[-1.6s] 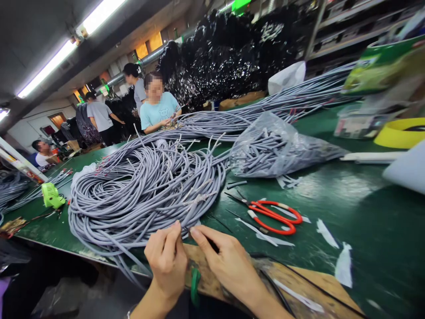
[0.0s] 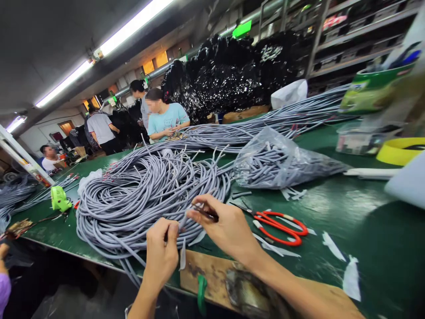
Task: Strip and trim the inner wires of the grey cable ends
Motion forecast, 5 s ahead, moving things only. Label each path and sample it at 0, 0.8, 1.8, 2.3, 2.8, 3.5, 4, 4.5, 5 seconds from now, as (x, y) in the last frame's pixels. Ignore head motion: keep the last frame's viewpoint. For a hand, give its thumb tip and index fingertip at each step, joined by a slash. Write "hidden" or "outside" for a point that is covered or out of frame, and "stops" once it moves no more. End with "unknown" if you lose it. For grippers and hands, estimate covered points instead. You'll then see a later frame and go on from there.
grey cable: (181, 225) (180, 235) (178, 227) (184, 227) (182, 228) (181, 240) (178, 234) (171, 237) (164, 227)
small black snips: (207, 213) (216, 223) (203, 237) (209, 238) (211, 241) (205, 230) (212, 236) (178, 206) (201, 225)
left hand: (175, 224)/(185, 231) (183, 232)/(187, 239) (178, 231)/(184, 230) (181, 228)/(189, 226) (180, 228)/(187, 228) (178, 238)/(186, 259) (172, 233)/(178, 228) (164, 239)/(174, 256) (157, 231)/(165, 230)
right hand: (190, 206)/(194, 210) (194, 217)/(202, 236) (189, 231)/(184, 236) (193, 229)/(186, 233) (193, 230)/(187, 231) (184, 224)/(181, 234) (193, 223)/(199, 239) (158, 209)/(166, 221) (178, 216)/(185, 227)

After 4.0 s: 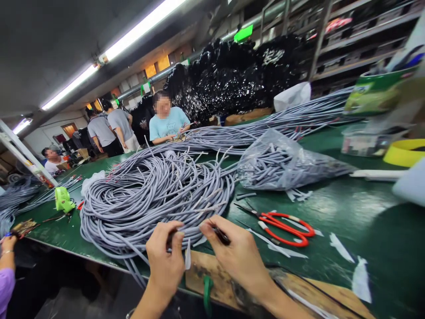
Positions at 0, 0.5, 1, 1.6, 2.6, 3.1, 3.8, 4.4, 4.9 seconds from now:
grey cable: (185, 231) (178, 234) (171, 225) (176, 236) (192, 263) (196, 248) (200, 232) (217, 274) (199, 282)
small black snips: (219, 233) (184, 204) (206, 221) (177, 215) hidden hidden hidden hidden hidden
left hand: (179, 230)/(185, 226) (171, 236)/(181, 253) (164, 228)/(172, 228) (173, 246)/(178, 238) (201, 265)/(198, 291) unknown
right hand: (200, 221)/(205, 237) (164, 207)/(172, 219) (185, 213)/(192, 224) (166, 212)/(170, 233) (208, 267)/(197, 266) unknown

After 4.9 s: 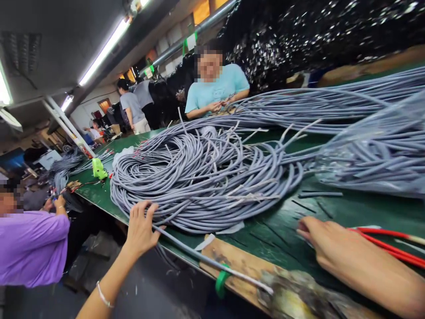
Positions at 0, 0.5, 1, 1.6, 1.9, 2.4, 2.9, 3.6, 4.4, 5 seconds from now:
grey cable: (212, 261) (156, 201) hidden hidden hidden hidden hidden hidden hidden hidden
grey cable: hidden hidden hidden (181, 205) (250, 238) (282, 203) (289, 209) (283, 206) (267, 194) (270, 199)
thin black stick: hidden hidden hidden hidden hidden hidden hidden hidden (330, 202) (313, 219)
left hand: (161, 223)/(159, 209) (156, 196)/(149, 192) (160, 186)/(157, 191) (173, 200)/(171, 203) (198, 217)/(205, 199) (295, 209)/(301, 215) (281, 214)/(295, 210) (268, 203)/(284, 212) (260, 198)/(271, 199) (265, 202)/(276, 206)
right hand: (301, 231)/(298, 240) (324, 248)/(285, 234) (273, 235)/(277, 244) (223, 219)/(220, 208) (239, 234)/(240, 236) (318, 211)/(301, 209) (331, 185)/(308, 196) (286, 185)/(295, 199) (289, 193)/(290, 196) (284, 202)/(280, 221)

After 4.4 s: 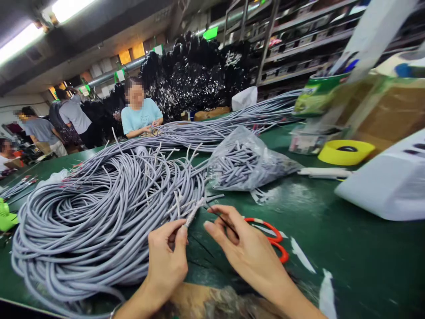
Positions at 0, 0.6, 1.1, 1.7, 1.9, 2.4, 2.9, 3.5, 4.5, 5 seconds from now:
grey cable: (189, 221) (191, 226) (191, 225) (193, 228) (192, 229) (196, 231) (195, 232) (192, 232) (191, 231) (197, 233)
thin black stick: (224, 222) (220, 241) (219, 241) hidden hidden hidden hidden hidden hidden hidden
left hand: (185, 227)/(192, 224) (189, 232)/(197, 231) (188, 231)/(197, 232) (191, 234)/(197, 234) (190, 234)/(197, 234) (193, 236)/(200, 234) (192, 236)/(197, 237) (190, 235)/(195, 232) (190, 234)/(194, 230) (192, 238)/(198, 238)
right hand: (202, 220)/(202, 219) (201, 230)/(202, 249) (205, 230)/(203, 243) (209, 229)/(205, 236) (208, 229)/(205, 237) (208, 230)/(205, 241) (204, 234)/(200, 243) (209, 230)/(206, 238) (209, 231)/(207, 243) (206, 235)/(203, 246)

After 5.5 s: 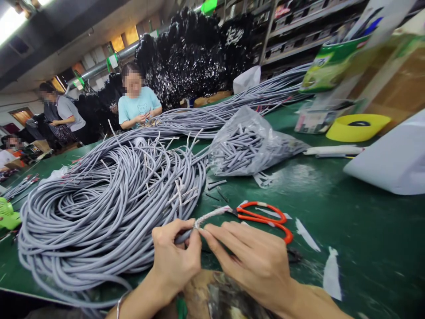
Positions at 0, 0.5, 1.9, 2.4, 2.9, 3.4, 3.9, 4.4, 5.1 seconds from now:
grey cable: (197, 223) (188, 214) (189, 212) (189, 213) (192, 221) (190, 222) (180, 220) (186, 213) (183, 214)
left hand: (195, 230)/(202, 231) (188, 217)/(195, 223) (187, 216)/(194, 220) (186, 216)/(196, 222) (190, 218)/(193, 227) (190, 220)/(190, 231) (173, 211)/(168, 227) (181, 215)/(184, 210) (187, 212)/(185, 226)
right hand: (207, 225)/(205, 235) (208, 242)/(205, 252) unknown

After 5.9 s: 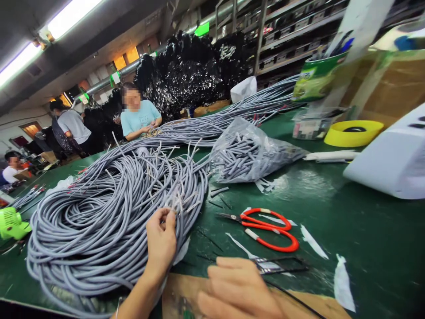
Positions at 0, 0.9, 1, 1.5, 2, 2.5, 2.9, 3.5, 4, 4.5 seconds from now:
grey cable: (172, 208) (190, 218) (192, 221) (197, 226) (192, 224) (205, 232) (192, 229) (189, 226) (188, 224) (198, 231)
thin black stick: hidden hidden (222, 214) (251, 205) (231, 222) (271, 202) (219, 233) hidden hidden (228, 232)
left hand: (183, 214)/(181, 220) (189, 223)/(191, 230) (191, 225)/(192, 231) (198, 236)/(202, 226) (205, 234)/(196, 237) (209, 236)/(201, 242) (195, 234)/(191, 241) (186, 232)/(194, 240) (182, 228)/(189, 239) (194, 236)/(198, 237)
right hand: (207, 288)/(206, 287) (208, 205)/(208, 202) (200, 215)/(199, 202) (214, 202)/(219, 196) (203, 216)/(204, 208) (228, 198)/(234, 189) (190, 234)/(200, 238) (206, 298)/(181, 286) (214, 216)/(214, 226) (211, 219)/(209, 231)

